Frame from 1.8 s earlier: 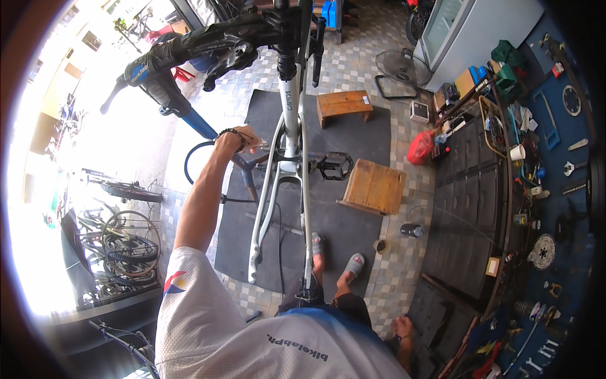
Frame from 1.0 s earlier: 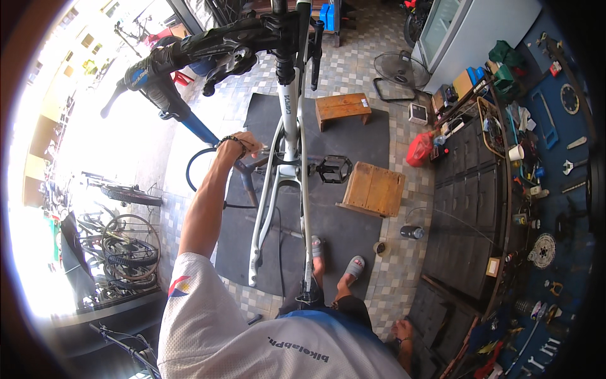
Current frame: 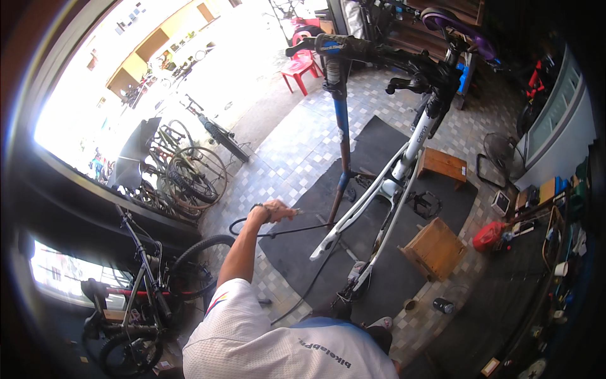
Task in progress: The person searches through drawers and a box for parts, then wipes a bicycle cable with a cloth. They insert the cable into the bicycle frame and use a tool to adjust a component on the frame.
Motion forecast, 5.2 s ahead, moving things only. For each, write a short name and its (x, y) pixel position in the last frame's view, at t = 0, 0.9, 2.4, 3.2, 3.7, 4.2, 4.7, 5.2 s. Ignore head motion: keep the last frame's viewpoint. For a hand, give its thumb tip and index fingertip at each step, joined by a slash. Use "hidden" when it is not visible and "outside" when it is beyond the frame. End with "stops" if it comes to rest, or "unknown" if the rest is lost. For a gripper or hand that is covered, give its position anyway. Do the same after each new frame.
air blow gun with black hose: (287, 211) hidden outside outside outside hidden hidden hidden
left hand: (296, 216)/(288, 222) (315, 333)/(313, 333) (341, 305)/(340, 305) (370, 306)/(364, 307) (452, 314)/(448, 313) outside unknown
right hand: (392, 354)/(392, 355) outside outside outside unknown

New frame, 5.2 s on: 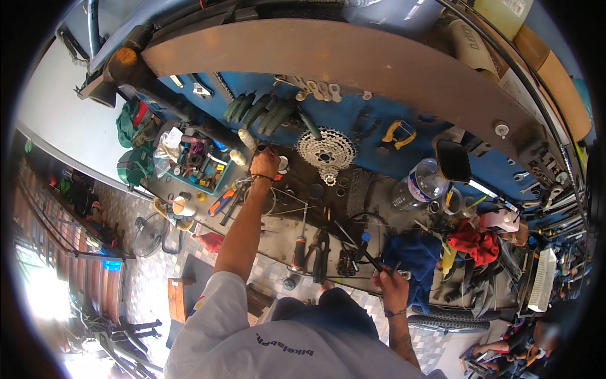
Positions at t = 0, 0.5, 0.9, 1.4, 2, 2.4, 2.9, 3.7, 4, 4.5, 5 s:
black thru axle with lever: (360, 248) (350, 186) (369, 133) (365, 132) (361, 130) (360, 128) (357, 122) (363, 119) (359, 122) stops
thin black grease brush: (264, 153) (180, 243) (221, 216) (305, 274) (241, 191) (274, 230) (331, 241) (327, 255) (311, 225) (273, 226) (313, 233)
left hand: (275, 152)/(271, 152) (154, 258)/(156, 239) (217, 217)/(197, 193) (312, 258)/(304, 251) (262, 184)/(253, 153) (296, 213)/(289, 208) (355, 241)/(353, 228) (351, 255)/(350, 237) (342, 222)/(335, 200) (289, 215)/(271, 196) (348, 233)/(339, 217)
right hand: (382, 274)/(380, 268) (393, 248)/(402, 228) (405, 221)/(418, 200) (400, 220)/(416, 202) (400, 217)/(414, 197) (399, 216)/(414, 198) (395, 210)/(413, 193) (418, 210)/(414, 195) (418, 212)/(408, 202) (411, 214)/(409, 199) (412, 212)/(407, 199)

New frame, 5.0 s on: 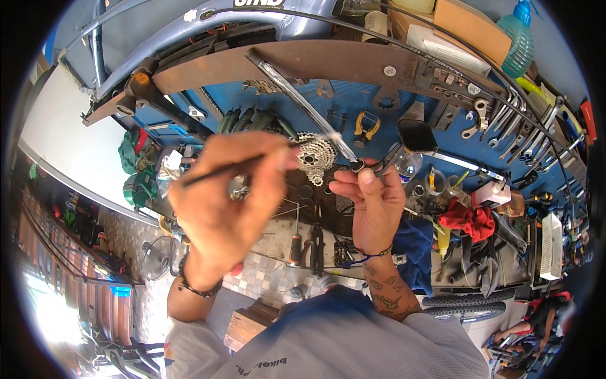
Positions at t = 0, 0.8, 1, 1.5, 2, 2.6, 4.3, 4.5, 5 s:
thin black grease brush: (258, 158) (287, 201) (294, 190) (177, 109) (256, 160) (291, 180) (261, 187) (222, 121) (264, 161)
left hand: (281, 157)/(274, 148) (306, 193)/(300, 179) (310, 190)/(307, 174) (204, 107)/(192, 91) (284, 160)/(278, 150) (306, 181)/(301, 169) (275, 160)/(270, 147) (238, 124)/(234, 104) (290, 155)/(281, 138)
right hand: (365, 170)/(362, 164) (369, 170)/(361, 166) (372, 169)/(360, 167) (369, 168)/(358, 168) (365, 170)/(357, 164) (351, 172)/(359, 162) stops

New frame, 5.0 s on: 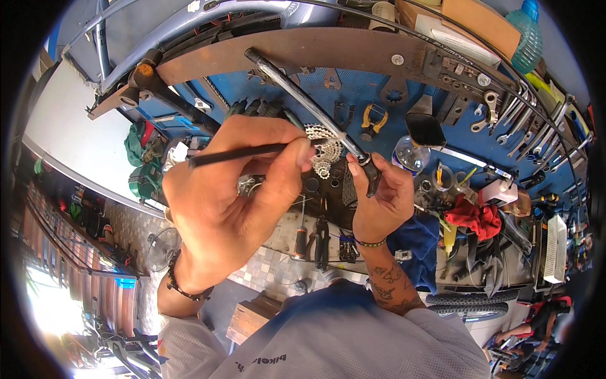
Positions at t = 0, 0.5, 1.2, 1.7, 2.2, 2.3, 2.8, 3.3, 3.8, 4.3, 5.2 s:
black thru axle with lever: (310, 106) (308, 106) (308, 107) (309, 106) (312, 104) (312, 103) (329, 109) (346, 240) (358, 259) (368, 217) (355, 105)
thin black grease brush: (265, 149) (222, 130) (219, 143) (227, 116) (302, 188) (269, 159) (206, 147) (252, 173) (263, 164) (250, 172) (280, 169)
left hand: (292, 143)/(282, 125) (250, 120)/(241, 108) (242, 123)/(229, 106) (246, 115)/(241, 101) (316, 180)/(312, 168) (295, 156)/(293, 141) (212, 142)/(214, 133) (259, 164)/(258, 163) (276, 164)/(274, 161) (253, 168)/(252, 167) (301, 174)/(289, 162)
right hand: (355, 168)/(376, 161) (354, 168)/(374, 160) (353, 171)/(370, 159) (359, 169)/(368, 160) (370, 165)/(363, 168) (371, 165)/(360, 168) (387, 178)/(370, 176) (384, 241)/(388, 227) (390, 258)/(388, 257) (397, 244)/(399, 233) (379, 186)/(383, 172)

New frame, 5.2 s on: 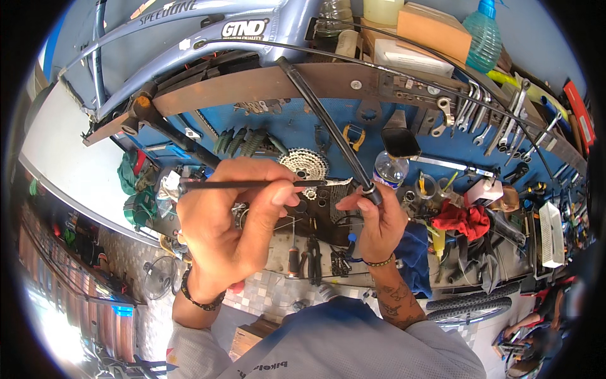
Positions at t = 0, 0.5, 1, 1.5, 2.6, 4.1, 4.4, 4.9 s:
black thru axle with lever: (329, 127) (323, 133) (324, 135) (321, 134) (326, 138) (317, 143) stops
thin black grease brush: (265, 184) (273, 178) (242, 118) (229, 144) (211, 119) (207, 56) (273, 132) (218, 65)
left hand: (282, 187)/(272, 178) (286, 182)/(275, 179) (258, 119)/(256, 113) (251, 132)/(247, 124) (246, 112)/(245, 102) (239, 67)/(236, 57) (290, 128)/(287, 124) (251, 74)/(247, 64)
right hand: (357, 198)/(360, 185) (366, 205)/(347, 203) (361, 205)/(350, 200) (356, 208)/(348, 199) (357, 209)/(352, 201) (339, 216)/(350, 199) stops

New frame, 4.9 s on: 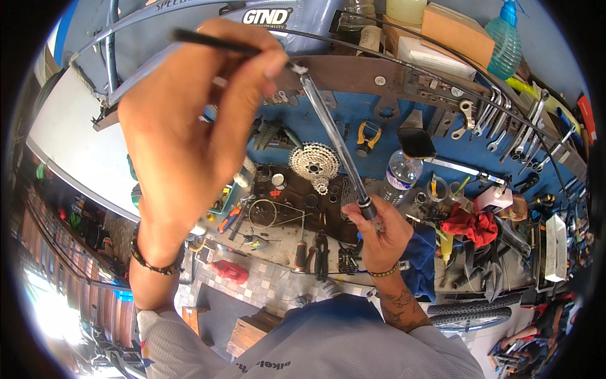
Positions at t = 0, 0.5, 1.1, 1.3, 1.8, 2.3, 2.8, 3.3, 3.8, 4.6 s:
thin black grease brush: (242, 48) (262, 52) (210, 68) (261, 138) (231, 108) (229, 77) (279, 110) (295, 165) (223, 53) (221, 45)
left hand: (276, 60)/(273, 49) (272, 57)/(274, 54) (227, 72)/(230, 60) (274, 125)/(276, 116) (258, 96)/(257, 87) (247, 79)/(246, 70) (292, 116)/(285, 109) (313, 137)/(312, 130) (252, 59)/(253, 49) (240, 49)/(242, 43)
right hand: (354, 212)/(363, 196) (345, 215)/(361, 197) (375, 202)/(354, 204) (386, 197)/(356, 206) (390, 193)/(362, 204) (392, 191)/(363, 202) (391, 191)/(363, 203) (391, 195)/(362, 203) (384, 200)/(359, 203) (386, 196)/(356, 202)

